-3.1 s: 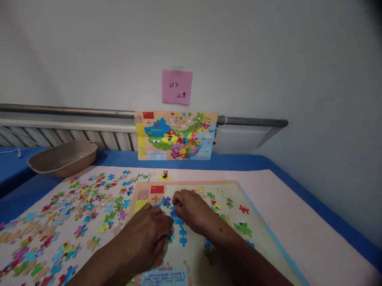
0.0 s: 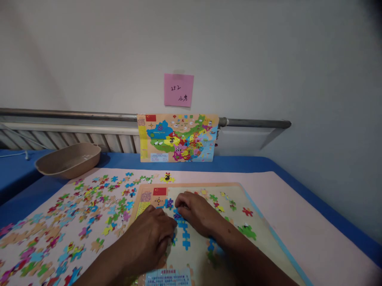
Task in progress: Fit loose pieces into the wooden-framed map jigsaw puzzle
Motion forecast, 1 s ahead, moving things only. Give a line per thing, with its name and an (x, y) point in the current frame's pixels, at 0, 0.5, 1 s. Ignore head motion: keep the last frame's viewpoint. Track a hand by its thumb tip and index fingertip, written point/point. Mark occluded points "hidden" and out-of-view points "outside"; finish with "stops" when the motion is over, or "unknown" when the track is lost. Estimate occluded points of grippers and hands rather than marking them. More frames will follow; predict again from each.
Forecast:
blue jigsaw piece: (178, 214) (185, 205) (185, 208)
right hand: (183, 210)/(178, 212) (188, 200)/(185, 201) (202, 198)/(200, 202)

